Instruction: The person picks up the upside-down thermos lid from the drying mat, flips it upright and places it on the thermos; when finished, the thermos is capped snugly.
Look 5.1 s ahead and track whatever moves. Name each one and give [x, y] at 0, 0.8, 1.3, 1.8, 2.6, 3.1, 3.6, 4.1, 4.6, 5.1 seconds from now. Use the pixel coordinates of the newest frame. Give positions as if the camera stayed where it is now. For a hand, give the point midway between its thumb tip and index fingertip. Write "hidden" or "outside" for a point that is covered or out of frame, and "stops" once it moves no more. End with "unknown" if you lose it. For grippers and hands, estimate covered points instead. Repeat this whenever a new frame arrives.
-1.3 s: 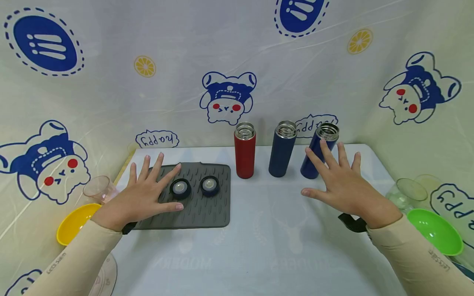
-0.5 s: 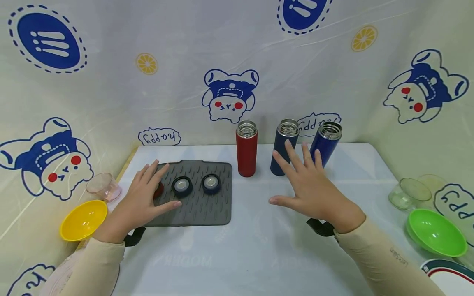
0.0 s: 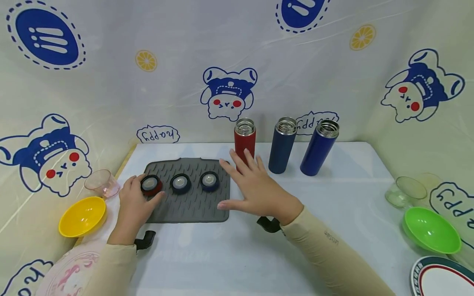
red thermos lid with steel top: [151, 186] [150, 183] [191, 184] [227, 193] [235, 187] [226, 163] [225, 122] [238, 117] [244, 120] [243, 119]
left hand: [150, 184] [146, 181] [189, 181] [228, 191] [233, 182] [228, 161] [227, 120] [238, 115] [244, 118] [242, 117]
right hand: [219, 183] [202, 191] [206, 185] [222, 188] [231, 185] [245, 163] [249, 152] [245, 148] stops

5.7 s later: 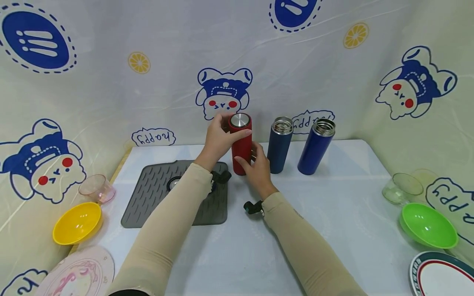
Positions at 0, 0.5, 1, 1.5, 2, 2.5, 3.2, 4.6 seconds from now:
left hand: [239, 122] [240, 123] [240, 121] [243, 112] [243, 112] [244, 114] [243, 112] [245, 115]

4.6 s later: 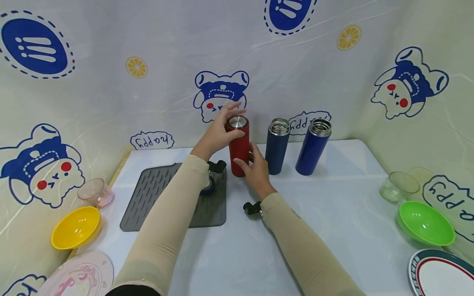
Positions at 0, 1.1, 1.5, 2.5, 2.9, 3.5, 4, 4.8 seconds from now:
left hand: [242, 117] [240, 115] [240, 115] [237, 119] [236, 120] [215, 122] [177, 156] [178, 186]

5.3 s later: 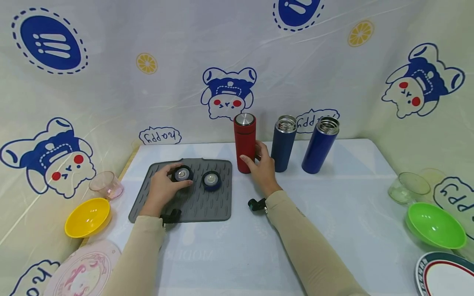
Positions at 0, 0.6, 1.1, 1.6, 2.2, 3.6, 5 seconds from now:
navy thermos lid with dark top: [182, 175] [200, 162] [221, 163] [235, 170] [239, 170] [262, 147] [288, 117]
left hand: [185, 173] [203, 160] [225, 162] [238, 169] [233, 162] [260, 144] [290, 112]
right hand: [246, 148] [250, 152] [246, 161] [239, 170] [241, 169] [285, 148] [283, 145]

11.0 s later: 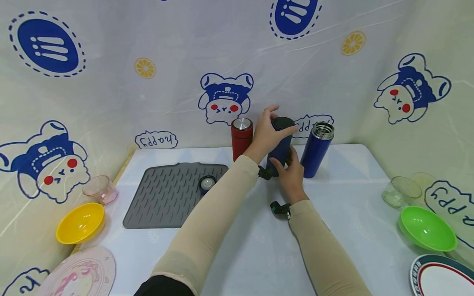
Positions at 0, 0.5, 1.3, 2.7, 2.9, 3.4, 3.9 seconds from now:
left hand: [287, 116] [288, 115] [290, 117] [238, 145] [217, 152] [200, 165] [205, 174]

